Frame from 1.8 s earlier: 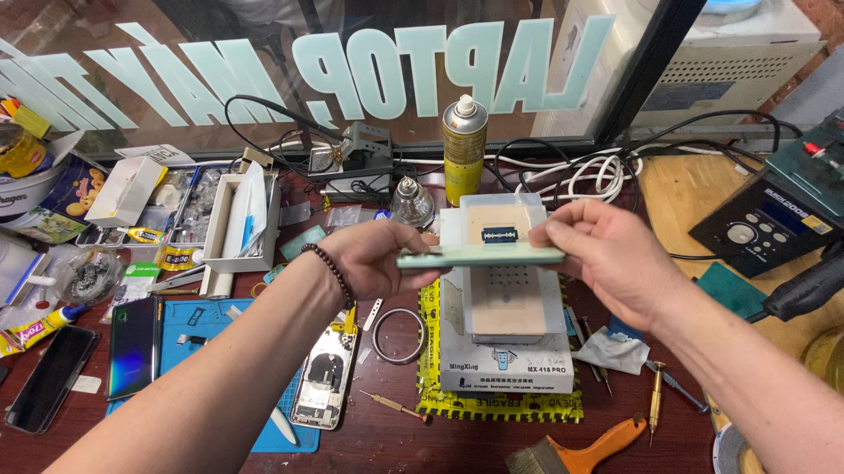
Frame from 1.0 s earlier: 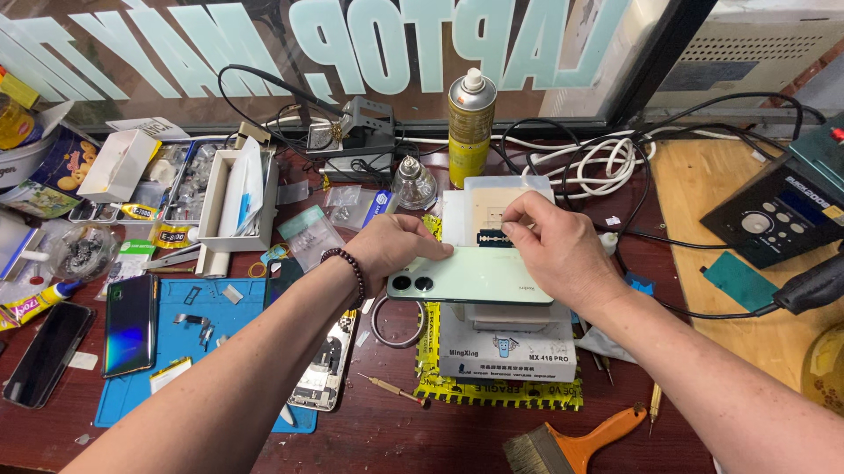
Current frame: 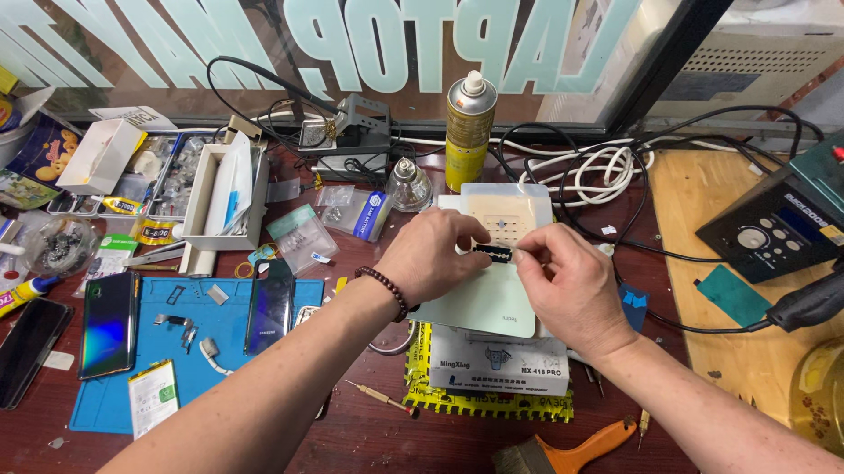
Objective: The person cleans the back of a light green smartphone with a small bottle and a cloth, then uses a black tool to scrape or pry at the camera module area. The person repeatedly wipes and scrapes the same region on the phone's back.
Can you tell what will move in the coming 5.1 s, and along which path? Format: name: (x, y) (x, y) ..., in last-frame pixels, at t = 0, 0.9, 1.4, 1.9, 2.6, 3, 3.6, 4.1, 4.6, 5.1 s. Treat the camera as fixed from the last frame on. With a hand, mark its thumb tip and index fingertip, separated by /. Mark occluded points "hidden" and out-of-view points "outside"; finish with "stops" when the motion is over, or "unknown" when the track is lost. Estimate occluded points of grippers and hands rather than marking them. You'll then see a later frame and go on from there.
left hand: (483, 264)/(481, 243) (477, 257)/(476, 247) (480, 256)/(484, 251) (482, 262)/(484, 253) (482, 259)/(480, 250) (473, 252)/(483, 242) (476, 250)/(482, 243) (478, 249)/(483, 244) (475, 249)/(480, 242) (471, 253)/(456, 250)
right hand: (518, 252)/(524, 248) (514, 259)/(518, 257) (513, 264)/(514, 261) (508, 269)/(513, 265) (507, 267)/(515, 264) (510, 259)/(516, 255) (500, 257)/(503, 252) (500, 255)/(504, 253) (499, 257)/(502, 249) (490, 260)/(498, 256)

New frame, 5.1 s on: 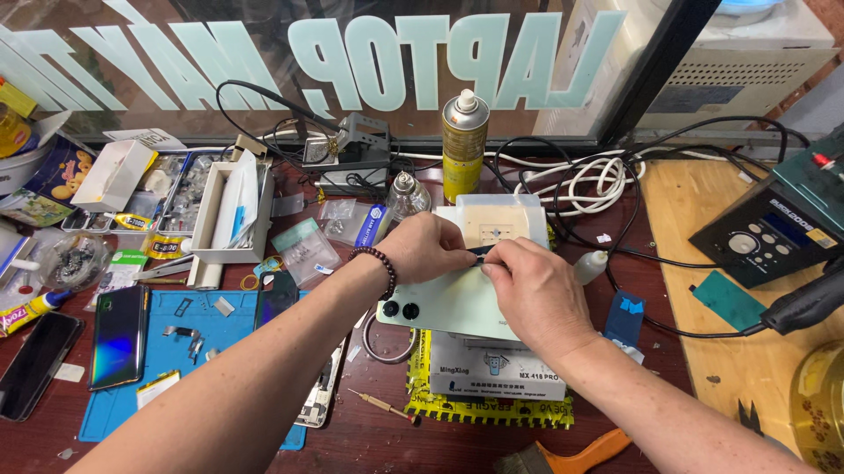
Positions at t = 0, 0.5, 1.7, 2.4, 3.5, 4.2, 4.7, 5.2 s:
light green smartphone: (455, 300) (456, 300) (459, 301) (469, 299) stops
black razor blade: (480, 254) (480, 251) (488, 250) (512, 268) (508, 262) (504, 261) stops
left hand: (470, 263)/(456, 260) (467, 263)/(460, 260) (468, 269)/(458, 264) (435, 281)/(441, 275) (441, 282)/(445, 274) (440, 282)/(441, 275) (440, 284)/(442, 277) (433, 281)/(438, 275)
right hand: (488, 268)/(495, 264) (486, 260)/(490, 259) (484, 258)/(481, 243) (519, 276)/(517, 270) (513, 265)/(518, 259) (511, 266)/(510, 255) (507, 272)/(509, 269) (503, 264)/(502, 256)

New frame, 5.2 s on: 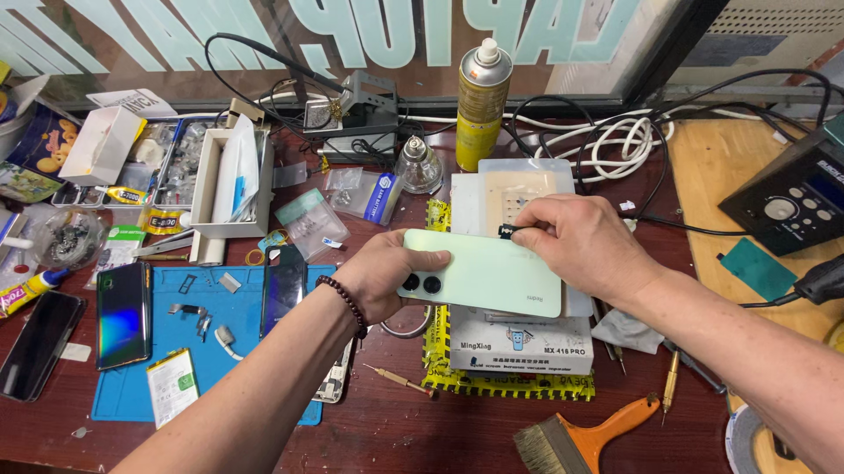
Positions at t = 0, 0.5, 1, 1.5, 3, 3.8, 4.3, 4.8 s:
black razor blade: (514, 232) (509, 235) (510, 233) (505, 229) (507, 232) (499, 233) (494, 234) (492, 235)
right hand: (520, 235)/(519, 226) (516, 244)/(526, 241) (513, 239)/(527, 237) (510, 236)/(520, 234) (517, 237)/(524, 236) (508, 239)/(515, 236) (502, 237)/(508, 236) (496, 239)/(500, 238)

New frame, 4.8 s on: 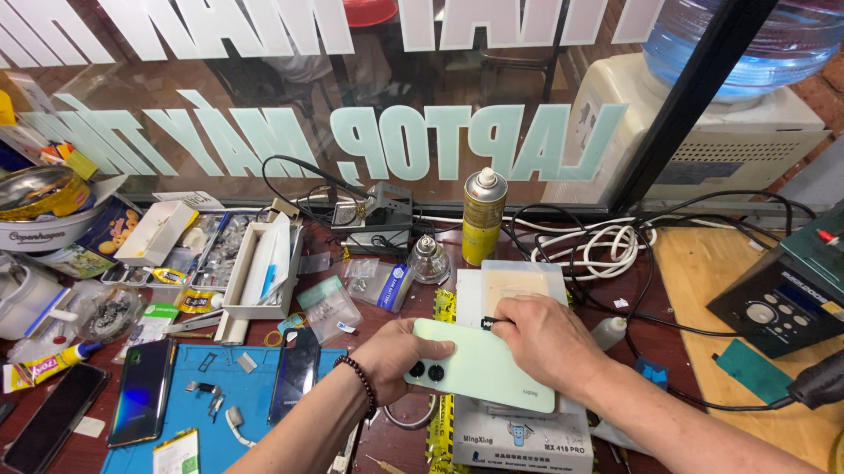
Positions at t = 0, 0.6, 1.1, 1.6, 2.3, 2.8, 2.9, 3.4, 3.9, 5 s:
light green smartphone: (480, 365) (478, 359) (481, 351) (489, 349) (487, 353) (487, 360) stops
small translucent dropper bottle: (608, 333) (608, 333) (615, 310) (553, 352) (627, 299) (617, 339) stops
left hand: (452, 346)/(455, 338) (442, 334)/(447, 326) (442, 325)/(447, 322) (447, 323)/(448, 316) (451, 330)/(450, 322) (459, 336)/(459, 334) (457, 338)/(454, 331) (459, 338)/(455, 334) (467, 338)/(457, 331) (467, 338)/(456, 332)
right hand: (500, 328)/(504, 327) (669, 322)/(671, 300) (611, 318)/(619, 289) (568, 344)/(558, 310) (646, 292)/(639, 257) (618, 352)/(635, 307) (649, 346)/(660, 290) (509, 330)/(510, 321) (510, 327)/(510, 322) (499, 324)/(503, 319)

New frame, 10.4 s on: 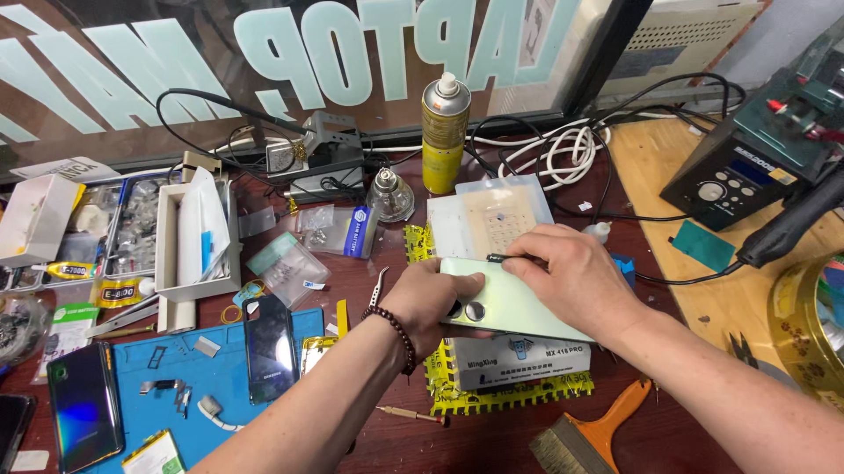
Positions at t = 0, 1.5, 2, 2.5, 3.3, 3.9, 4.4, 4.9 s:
right hand: (512, 265)/(515, 255) (503, 258)/(508, 250) (500, 251)/(504, 245) (507, 263)/(511, 258) (506, 256)/(510, 251) (506, 265)/(508, 251) (516, 265)/(517, 248) (639, 198)/(647, 190)

